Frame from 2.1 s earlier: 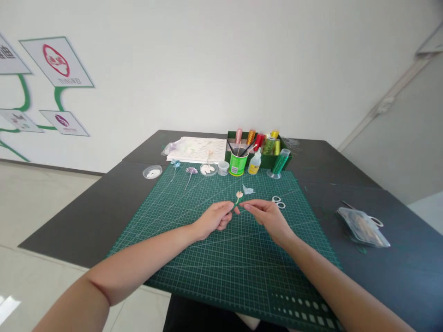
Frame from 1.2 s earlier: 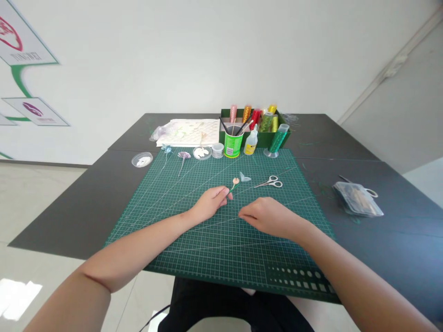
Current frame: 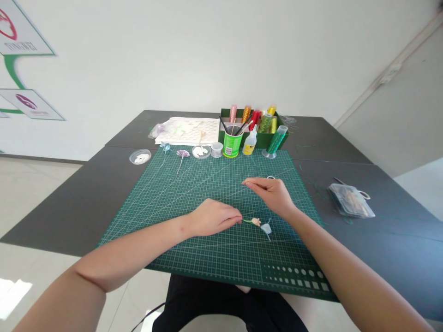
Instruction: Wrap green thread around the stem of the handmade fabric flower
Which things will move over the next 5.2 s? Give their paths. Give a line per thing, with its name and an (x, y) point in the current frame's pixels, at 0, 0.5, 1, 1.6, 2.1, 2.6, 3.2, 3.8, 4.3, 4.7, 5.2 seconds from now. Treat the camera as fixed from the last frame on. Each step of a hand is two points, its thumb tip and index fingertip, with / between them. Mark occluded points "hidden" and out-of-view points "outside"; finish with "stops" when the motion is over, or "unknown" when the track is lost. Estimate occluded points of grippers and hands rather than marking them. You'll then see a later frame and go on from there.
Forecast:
fabric flower sprig with green stem: (250, 221) (249, 215) (247, 215) (229, 180) (231, 189) (243, 211) (245, 211) (246, 205) (240, 194) (232, 185) (232, 189)
left hand: (240, 219)/(238, 226) (241, 211)/(240, 212) (239, 214)/(238, 217) (221, 183)/(224, 182) (224, 189)/(228, 189) (235, 208)/(241, 210) (236, 208)/(240, 208) (237, 206)/(238, 205) (234, 196)/(233, 197) (225, 189)/(227, 188) (224, 193)/(226, 193)
right hand: (247, 183)/(241, 184) (245, 186)/(240, 189) (251, 179)/(244, 180) (241, 194)/(234, 197) (238, 203)/(228, 205) (247, 186)/(237, 187) (244, 186)/(236, 188) (241, 190)/(234, 193) (238, 202)/(236, 205) (238, 212)/(233, 215) (239, 219)/(231, 221)

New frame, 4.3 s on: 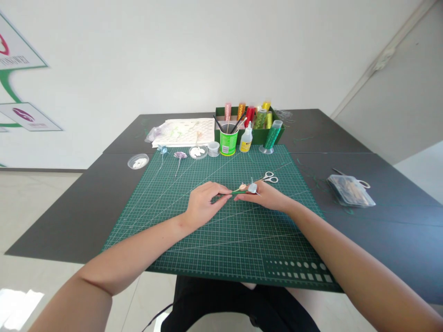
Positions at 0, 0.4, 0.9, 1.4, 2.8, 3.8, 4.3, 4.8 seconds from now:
fabric flower sprig with green stem: (237, 192) (229, 183) (230, 188) (240, 201) (239, 200) (230, 190) stops
left hand: (231, 195)/(231, 196) (223, 188)/(225, 187) (222, 192)/(224, 192) (235, 203)/(231, 206) (231, 201)/(235, 199) (236, 197)/(225, 193) (236, 196)/(229, 190) (231, 188)/(234, 198)
right hand: (236, 200)/(235, 203) (237, 210)/(232, 213) (237, 217)/(231, 220) (249, 185)/(235, 185) (251, 171)/(236, 185) (231, 198)/(226, 196) (229, 194)/(232, 196) (231, 192)/(233, 194)

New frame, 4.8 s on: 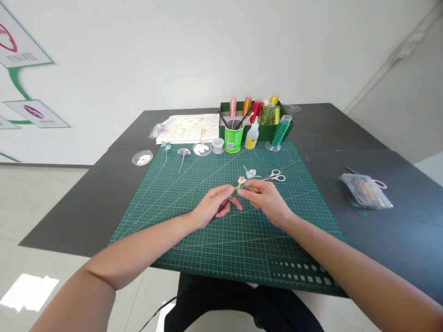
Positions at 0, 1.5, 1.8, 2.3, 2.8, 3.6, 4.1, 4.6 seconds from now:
fabric flower sprig with green stem: (237, 188) (250, 211) (254, 218) (249, 201) (232, 179) (237, 186) (237, 185) (242, 187)
left hand: (236, 187)/(239, 197) (242, 214)/(240, 222) (245, 219)/(242, 223) (240, 204)/(240, 204) (228, 187)/(230, 183) (235, 191)/(237, 189) (235, 193)/(236, 190) (238, 196)/(240, 194)
right hand: (236, 191)/(238, 193) (250, 183)/(244, 182) (249, 180)/(243, 179) (245, 185)/(242, 186) (244, 203)/(240, 205) (243, 189)/(236, 190) (240, 189)/(239, 186) (237, 189)/(231, 188)

